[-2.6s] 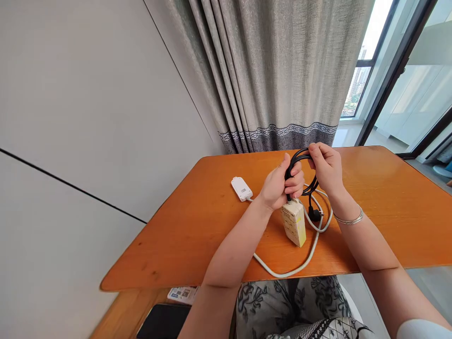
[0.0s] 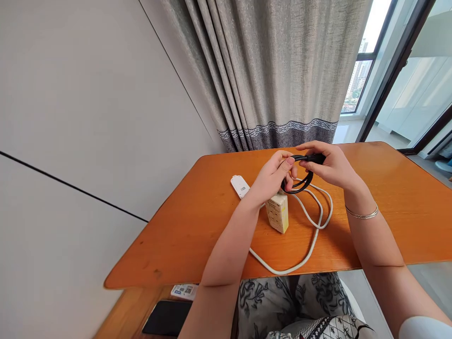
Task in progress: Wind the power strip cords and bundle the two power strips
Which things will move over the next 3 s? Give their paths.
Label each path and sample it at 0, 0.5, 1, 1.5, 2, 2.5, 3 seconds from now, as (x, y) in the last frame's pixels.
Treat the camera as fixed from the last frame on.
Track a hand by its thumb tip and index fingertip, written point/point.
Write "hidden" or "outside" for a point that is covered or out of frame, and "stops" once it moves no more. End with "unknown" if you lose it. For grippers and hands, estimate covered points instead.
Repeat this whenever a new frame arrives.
yellow power strip with black cord: (278, 212) (273, 214) (272, 212) (282, 202) (269, 180) (291, 156) (300, 157)
left hand: (298, 156)/(294, 162) (300, 163)/(291, 172) (294, 152)/(286, 170) (240, 127)/(254, 152) (201, 130)/(222, 145) (255, 131)/(261, 151) (275, 137)/(277, 160)
right hand: (299, 163)/(294, 151) (293, 171)/(289, 157) (302, 158)/(303, 141) (288, 187)/(272, 159) (288, 197)/(280, 181) (301, 154)/(306, 130) (300, 151)/(296, 147)

